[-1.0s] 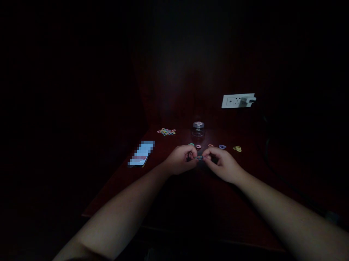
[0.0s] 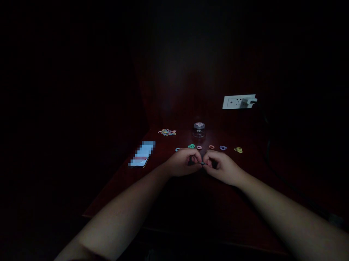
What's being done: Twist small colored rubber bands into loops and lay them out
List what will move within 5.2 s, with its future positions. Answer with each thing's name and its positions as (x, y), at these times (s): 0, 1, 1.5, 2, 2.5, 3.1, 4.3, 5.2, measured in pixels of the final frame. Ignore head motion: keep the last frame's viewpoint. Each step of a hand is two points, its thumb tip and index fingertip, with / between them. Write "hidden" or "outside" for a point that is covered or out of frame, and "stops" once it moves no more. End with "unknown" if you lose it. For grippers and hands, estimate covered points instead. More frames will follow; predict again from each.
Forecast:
thin blue rubber band: (202, 164) (202, 154) (202, 158) (176, 157) (179, 159) stops
left hand: (201, 167)/(200, 165) (197, 154)/(195, 153) (201, 160)/(199, 159) (175, 155)/(175, 156) (177, 159)/(178, 159) (179, 159)/(180, 160) unknown
right hand: (205, 166)/(209, 167) (207, 155)/(209, 159) (205, 159)/(205, 160) (204, 163)/(205, 167) (203, 165)/(206, 170) (202, 166)/(207, 171) (202, 171)/(202, 174) (201, 171)/(202, 174)

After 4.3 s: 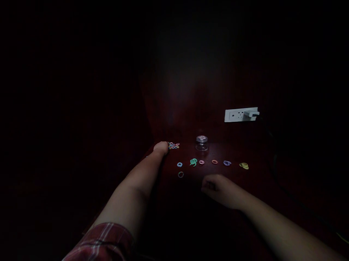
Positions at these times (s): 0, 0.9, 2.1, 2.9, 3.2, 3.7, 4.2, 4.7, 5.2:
purple rubber band: hidden hidden (204, 171) (204, 177) (205, 177) (205, 176) (204, 178) (203, 180) (203, 176)
right hand: (203, 190)/(204, 193) (202, 189)/(204, 193) (207, 174)/(205, 176) (209, 185)/(210, 183) (206, 182)/(210, 183) (208, 176)/(213, 175) (207, 178)/(211, 179) (202, 182)/(202, 184) (205, 176)/(204, 178)

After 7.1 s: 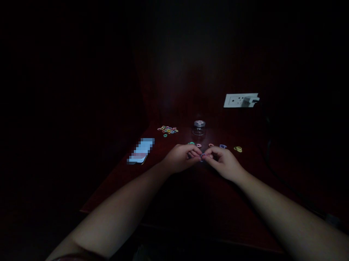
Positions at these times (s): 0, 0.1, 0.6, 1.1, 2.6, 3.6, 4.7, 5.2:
left hand: (202, 159)/(202, 156) (202, 160)/(203, 156) (198, 155)/(199, 152) (205, 162)/(201, 158) (202, 158)/(201, 158) (202, 160)/(202, 155) (174, 135)/(175, 135) (196, 167)/(197, 165)

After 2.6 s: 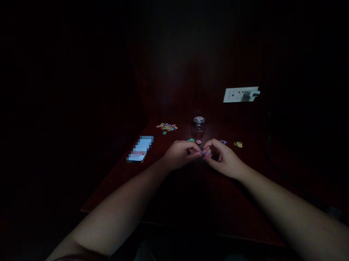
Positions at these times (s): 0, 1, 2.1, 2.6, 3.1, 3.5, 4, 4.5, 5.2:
purple rubber band: (203, 153) (202, 153) (200, 154) (198, 159) (199, 155) (199, 155) (199, 157) (196, 165) (196, 158)
left hand: (202, 155)/(201, 154) (202, 156)/(202, 151) (173, 132)/(174, 132) (196, 163)/(197, 161) (196, 157)/(195, 157) (197, 156)/(195, 158) (196, 159)/(195, 161) (188, 166)/(190, 166) (190, 159)/(190, 159)
right hand: (205, 158)/(204, 151) (204, 152)/(207, 160) (204, 155)/(205, 156) (201, 159)/(201, 159) (201, 160)/(200, 156) (203, 156)/(202, 156) (201, 160)/(200, 159) (200, 167)/(201, 169) (201, 160)/(203, 161)

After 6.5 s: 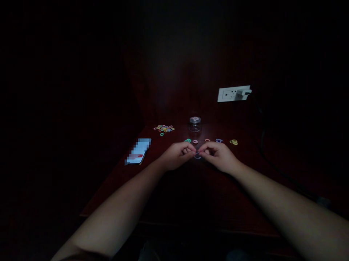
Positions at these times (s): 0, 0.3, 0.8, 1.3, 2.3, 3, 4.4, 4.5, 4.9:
left hand: (196, 155)/(196, 155) (195, 156)/(193, 156) (194, 153)/(193, 151) (197, 153)/(193, 151) (196, 152)/(195, 150) (198, 154)/(198, 152) (198, 153)/(198, 152) (198, 153)/(198, 151) (197, 155)/(198, 148)

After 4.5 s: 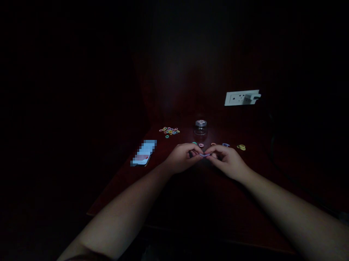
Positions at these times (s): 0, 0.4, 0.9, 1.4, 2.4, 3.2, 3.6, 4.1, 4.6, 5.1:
right hand: (207, 156)/(205, 156) (207, 156)/(207, 157) (207, 158)/(208, 160) (206, 160)/(207, 162) (208, 158)/(208, 160) (209, 155)/(205, 152) (208, 158)/(210, 161) stops

